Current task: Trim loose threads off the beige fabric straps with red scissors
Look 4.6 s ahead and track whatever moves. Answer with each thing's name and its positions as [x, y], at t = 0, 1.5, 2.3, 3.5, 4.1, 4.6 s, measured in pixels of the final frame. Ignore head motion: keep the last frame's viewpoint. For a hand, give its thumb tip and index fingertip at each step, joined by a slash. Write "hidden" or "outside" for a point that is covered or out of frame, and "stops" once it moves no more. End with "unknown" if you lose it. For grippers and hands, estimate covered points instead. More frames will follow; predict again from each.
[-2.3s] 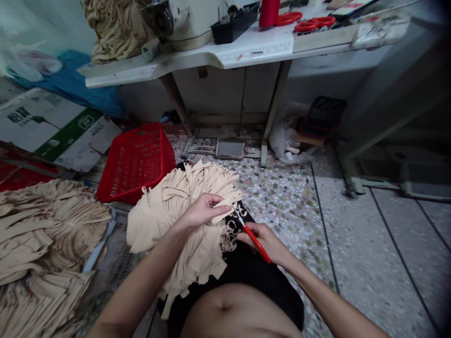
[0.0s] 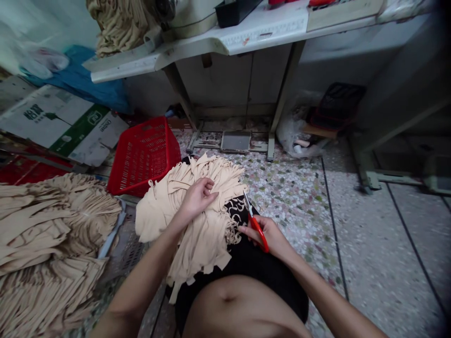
red-handled scissors: [255, 224] [253, 230] [254, 234] [240, 191] [236, 155] [277, 157]
left hand: [216, 192]/[215, 187] [235, 209]/[230, 209] [244, 218]/[238, 222] [223, 215]/[226, 205] [211, 202]/[208, 183] [202, 164]/[199, 159]
right hand: [238, 229]/[251, 232] [240, 230]/[252, 237] [241, 238]/[254, 243] [226, 196]/[235, 198] [216, 167]/[227, 164] [258, 157]/[267, 161]

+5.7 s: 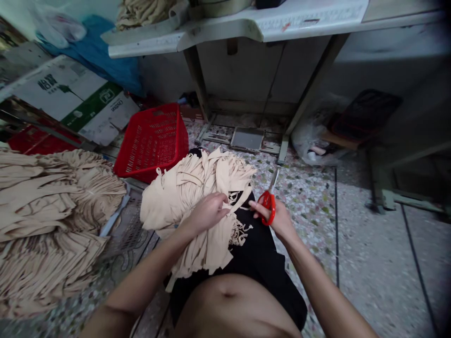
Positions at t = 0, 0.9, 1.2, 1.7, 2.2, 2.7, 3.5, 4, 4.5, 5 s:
red-handled scissors: [268, 200] [286, 202] [289, 207] [291, 209] [273, 230] [269, 234] [268, 235] [267, 235] [272, 240] [266, 243]
bundle of beige fabric straps: [196, 205] [201, 203] [204, 201] [205, 202] stops
left hand: [228, 210]/[229, 208] [256, 211]/[248, 207] [258, 212]/[251, 207] [260, 216]/[251, 213] [253, 203]/[250, 203] [260, 206]/[256, 205] [257, 211]/[252, 210] [262, 221]/[255, 221] [257, 229]/[248, 232] [259, 229]/[250, 233]
right hand: [251, 202]/[259, 206] [261, 206]/[271, 205] [265, 210]/[274, 208] [267, 213]/[275, 211] [262, 231]/[269, 237] [258, 235]/[268, 242] [255, 238]/[270, 245] [255, 237]/[266, 244] [260, 242]/[270, 249] [252, 247]/[269, 252]

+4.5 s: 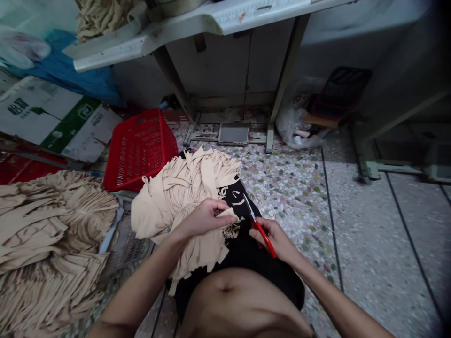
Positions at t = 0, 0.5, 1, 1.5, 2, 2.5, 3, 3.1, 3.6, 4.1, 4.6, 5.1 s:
red-handled scissors: [258, 228] [252, 231] [263, 222] [254, 220] [252, 226] [252, 226] [250, 228] [250, 229] [251, 230] [255, 223] [245, 221] [252, 221]
bundle of beige fabric straps: [187, 205] [188, 205] [188, 205] [187, 207] [186, 207] [187, 207] [186, 207] [186, 207] [187, 206] [183, 212] [181, 217] [183, 207]
left hand: [239, 221]/[232, 224] [241, 220]/[234, 225] [228, 247]/[232, 243] [206, 184]/[205, 181] [216, 189]/[214, 187] [229, 199]/[229, 200] [232, 205]/[231, 207] [233, 206]/[232, 207] [237, 215]/[236, 217] [217, 265]/[222, 259] [211, 188]/[208, 187] [221, 192]/[219, 187]
right hand: [246, 232]/[258, 237] [239, 238]/[257, 240] [254, 219]/[262, 233] [244, 219]/[254, 230] [243, 229]/[252, 235] [240, 226]/[247, 232] [236, 232]/[251, 237] [237, 234]/[251, 239] [239, 231]/[246, 238] [241, 223]/[254, 232] [230, 222]/[243, 229] [239, 221]/[248, 229]

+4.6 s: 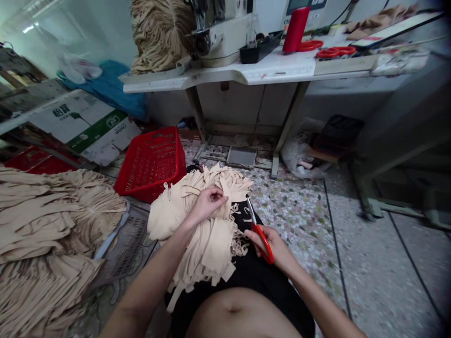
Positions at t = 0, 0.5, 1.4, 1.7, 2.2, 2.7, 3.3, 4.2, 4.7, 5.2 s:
red-handled scissors: [259, 234] [265, 235] [260, 241] [261, 243] [262, 251] [268, 231] [274, 208] [263, 243] [263, 247] [263, 247]
bundle of beige fabric straps: [199, 223] [205, 212] [205, 214] [207, 214] [208, 215] [204, 216] [206, 213] stops
left hand: [230, 199]/[225, 198] [240, 203]/[236, 199] [246, 215]/[243, 217] [248, 218]/[244, 221] [250, 239]/[247, 239] [235, 210]/[233, 210] [243, 220]/[243, 213] [248, 218]/[245, 219] [249, 220]/[245, 223] [252, 231]/[244, 234]
right hand: [245, 232]/[256, 243] [253, 233]/[261, 243] [246, 240]/[261, 249] [251, 242]/[257, 253] [248, 254]/[263, 260] [254, 228]/[260, 239] [253, 207]/[263, 211] [253, 244]/[261, 252] [253, 250]/[265, 258] [251, 250]/[263, 257]

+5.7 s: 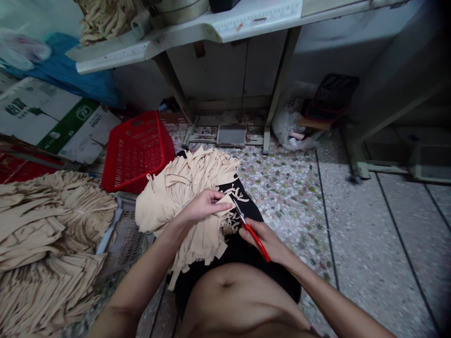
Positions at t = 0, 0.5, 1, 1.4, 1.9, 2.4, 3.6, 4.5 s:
red-handled scissors: [250, 231] [253, 227] [250, 219] [249, 217] [257, 195] [254, 200] [251, 223] [247, 228]
left hand: [233, 208]/[229, 211] [232, 220]/[229, 222] [208, 183]/[208, 181] [211, 188]/[207, 187] [231, 198]/[227, 196] [227, 195]/[226, 194] [229, 200]/[228, 204] [236, 212]/[234, 215]
right hand: [240, 231]/[249, 238] [238, 229]/[251, 237] [238, 217]/[249, 229] [236, 217]/[248, 227] [236, 201]/[247, 200] [239, 200]/[247, 208] [239, 226]/[252, 229] [235, 230]/[246, 234]

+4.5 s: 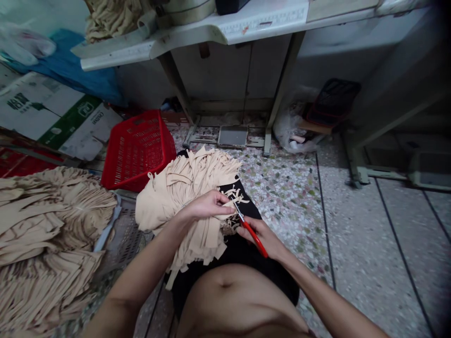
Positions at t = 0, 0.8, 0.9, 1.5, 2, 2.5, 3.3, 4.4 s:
red-handled scissors: [248, 229] [249, 236] [249, 236] [256, 218] [250, 214] [251, 220] [247, 219] [255, 219]
left hand: [238, 213]/[235, 216] [233, 220]/[229, 224] [233, 220]/[228, 224] [206, 185]/[205, 184] [208, 191]/[204, 185] [225, 192]/[221, 193] [229, 201]/[228, 202] [209, 189]/[208, 190]
right hand: [236, 231]/[247, 235] [236, 237]/[247, 243] [236, 237]/[247, 243] [242, 216]/[253, 228] [235, 215]/[246, 224] [240, 220]/[246, 226] [235, 225]/[251, 227] [241, 219]/[253, 229]

